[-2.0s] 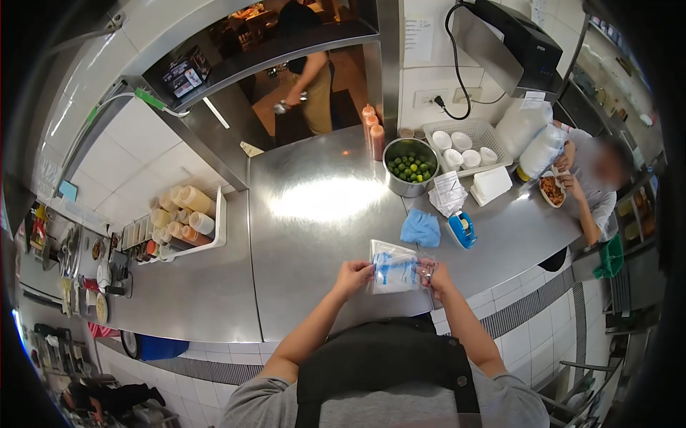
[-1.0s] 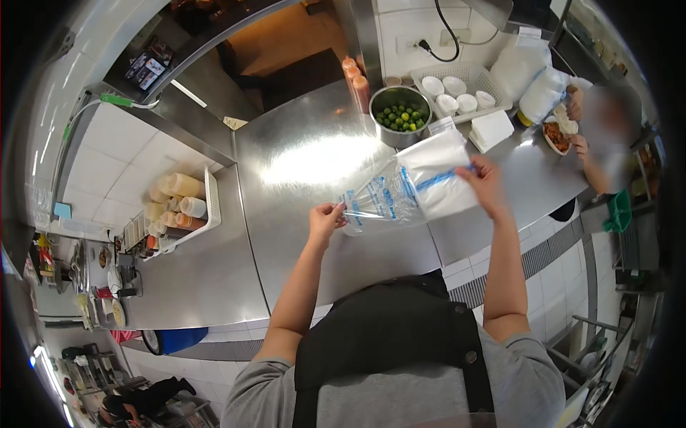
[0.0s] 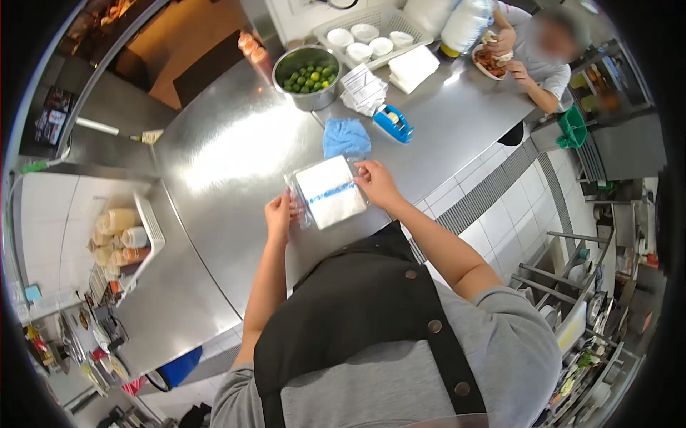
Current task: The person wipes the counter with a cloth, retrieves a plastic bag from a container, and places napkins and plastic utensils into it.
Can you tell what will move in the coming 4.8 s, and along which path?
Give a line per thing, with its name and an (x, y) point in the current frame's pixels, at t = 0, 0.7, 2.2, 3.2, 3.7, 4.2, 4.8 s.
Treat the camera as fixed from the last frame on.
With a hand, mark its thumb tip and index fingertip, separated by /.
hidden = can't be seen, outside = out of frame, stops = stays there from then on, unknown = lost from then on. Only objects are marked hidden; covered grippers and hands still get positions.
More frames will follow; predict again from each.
stack of white plastic bags with blue band: (330, 193) (339, 190) (368, 165) stops
clear wrapper with blue print: (300, 201) (339, 143) stops
blue cloth: (346, 138) (349, 109) (348, 118) stops
large plastic bag of cutlery packs: hidden hidden hidden (204, 132) (237, 146) (277, 182) (272, 176)
left hand: (292, 193)/(295, 199) (325, 199)/(306, 198) (302, 183)/(292, 177) (173, 113)/(142, 123) (275, 172)/(275, 177) (333, 211)/(318, 194) (301, 212)/(250, 183)
right hand: (354, 179)/(356, 167) (354, 119)/(354, 110) (395, 160)/(405, 146) (405, 156)/(414, 146) (407, 153)/(418, 142) (304, 187)/(300, 182) (279, 191)/(276, 168)

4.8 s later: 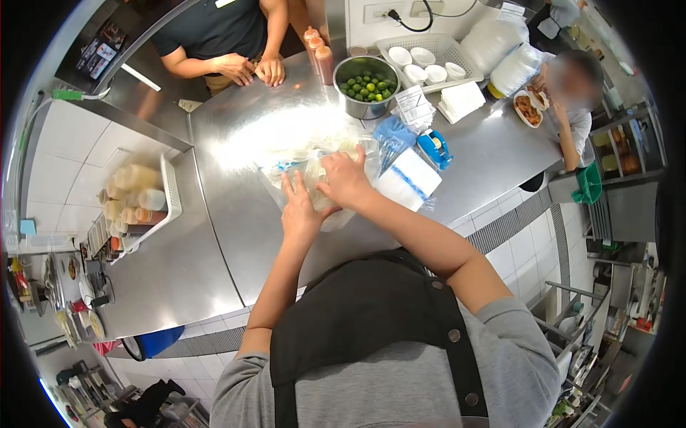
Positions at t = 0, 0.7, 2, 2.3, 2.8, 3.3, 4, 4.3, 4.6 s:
pack of plastic cutlery: (325, 177) (494, 160) (499, 161) (499, 161) (499, 161) (499, 161) (499, 161) hidden hidden
pack of plastic cutlery: hidden hidden (362, 194) (468, 153) stops
pack of plastic cutlery with green label: hidden hidden hidden hidden hidden hidden (392, 152) (503, 151) (477, 146)
left hand: (338, 212)/(294, 173) (322, 187)/(318, 172) (364, 207)/(363, 188) (311, 189)/(309, 177) (336, 171)/(325, 148) (319, 192)/(303, 177) (308, 199)/(305, 183) (305, 179)/(300, 162) (299, 188)/(298, 155)
right hand: (321, 187)/(323, 165) (508, 167)/(511, 164) (372, 213)/(373, 171) (483, 155)/(484, 153) (469, 169)/(478, 153) (420, 165)/(426, 141) (402, 161)/(400, 152) (521, 153)/(521, 148) (466, 160)/(476, 141)

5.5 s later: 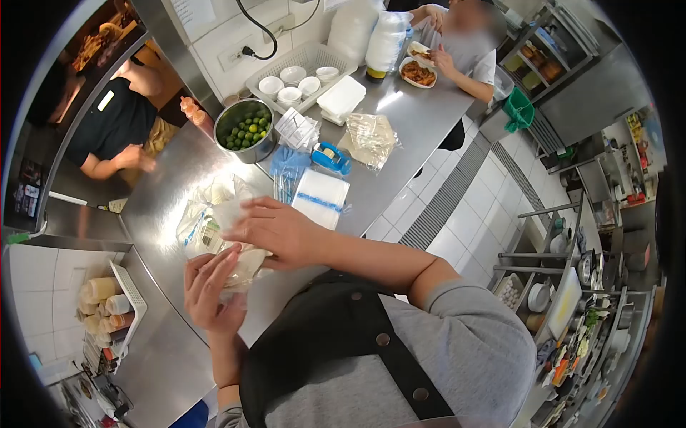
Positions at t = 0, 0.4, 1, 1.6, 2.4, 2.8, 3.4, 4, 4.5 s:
stack of white plastic bags with blue band: (319, 200) (319, 200) (319, 200) (319, 200) (319, 200) (320, 195) (320, 198) (329, 196) (335, 183)
large plastic bag of cutlery packs: (214, 219) (225, 227) (161, 194) (162, 190) (162, 190) hidden hidden hidden hidden
small pack of plastic cutlery: (242, 251) (417, 123) (393, 133) (393, 132) (403, 128) (394, 116) (401, 107) stops
left hand: (248, 277)/(227, 250) (276, 267)/(248, 227) (191, 211)/(172, 193) (232, 239)/(200, 237) (227, 227)/(218, 237) (349, 191)/(317, 179) (332, 195)/(301, 179) (341, 200)/(316, 178) (338, 166)/(319, 147)
right hand: (253, 258)/(227, 232) (408, 134)/(416, 125) (381, 153)/(398, 134) (380, 152)/(397, 134) (402, 140)/(407, 128) (398, 127)/(390, 114) (367, 157)/(361, 154) (296, 165)/(292, 163) (368, 124)/(358, 105)

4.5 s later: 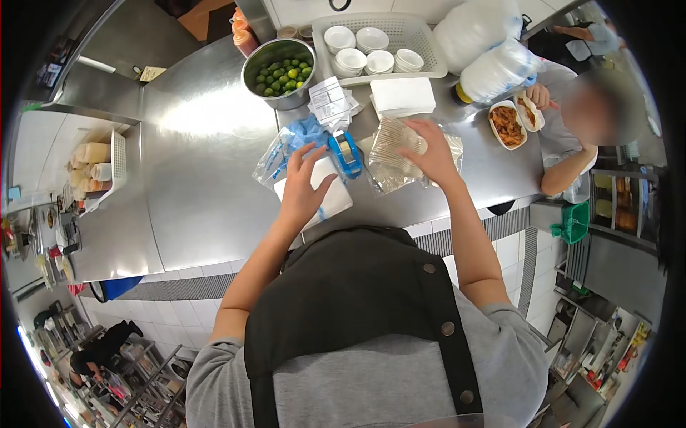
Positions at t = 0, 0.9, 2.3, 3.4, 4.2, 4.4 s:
pack of plastic cutlery with green label: (399, 149) (419, 148) stops
single translucent plastic bag: hidden hidden (308, 178) (298, 138) (331, 163) (318, 152)
left hand: (334, 178)/(325, 148) (327, 191)/(313, 159) (311, 178)/(297, 157) (229, 148)/(240, 148) (315, 160)/(306, 163) (301, 153)/(292, 157)
right hand: (402, 150)/(407, 122) (342, 177)/(331, 155) (308, 160)/(303, 157) (360, 135)/(356, 140) (365, 146)/(350, 128) (349, 146)/(339, 145)

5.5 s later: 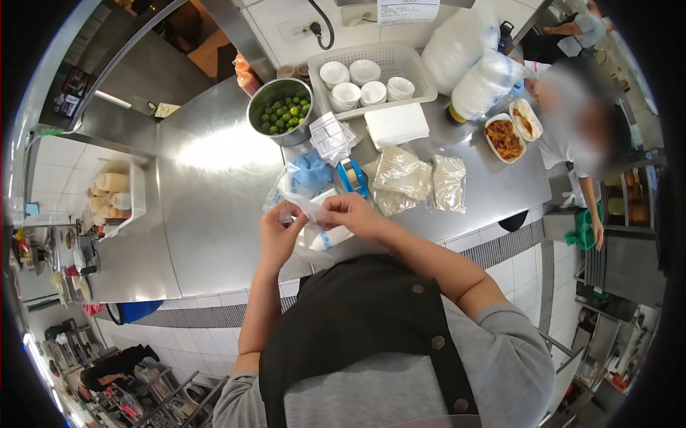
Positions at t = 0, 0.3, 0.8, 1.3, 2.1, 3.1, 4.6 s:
single translucent plastic bag: (309, 219) (308, 216) (307, 214) (316, 218) (323, 213) (336, 192) (311, 219)
white paper napkins: hidden hidden hidden (392, 125) (377, 155) (336, 204) (303, 219)
left hand: (306, 216)/(300, 220) (296, 212)/(293, 213) (293, 213)/(290, 198) (301, 217)/(303, 195) (323, 219)/(324, 187) (374, 225)/(375, 187) (285, 217)/(284, 213)
right hand: (318, 218)/(318, 220) (322, 205)/(332, 207) (363, 166)/(365, 159) (403, 138)/(401, 130) (386, 155)/(384, 147) (355, 194)/(341, 191) (327, 211)/(329, 201)

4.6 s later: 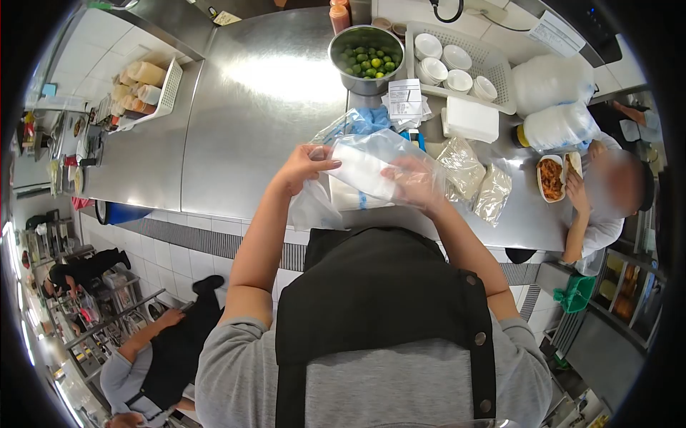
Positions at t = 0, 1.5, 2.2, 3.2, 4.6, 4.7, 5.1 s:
pack of plastic cutlery with green label: (461, 167) (461, 167) (459, 166) (391, 173) (415, 140) (413, 139) (416, 146)
single translucent plastic bag: (370, 173) (359, 190) (369, 183) stops
white paper napkins: (362, 171) (354, 194) (335, 181) stops
left hand: (339, 162)/(337, 158) (326, 157)/(326, 159) (354, 146)/(340, 119) (395, 150)/(393, 143) (421, 172)/(412, 154) (419, 164)/(412, 149) (420, 150)/(414, 141)
right hand: (384, 172)/(387, 163) (401, 174)/(393, 185) (454, 187)/(480, 144) (433, 150)/(430, 141) (425, 146)/(422, 151) (425, 142)/(421, 146) (427, 139)/(422, 141)

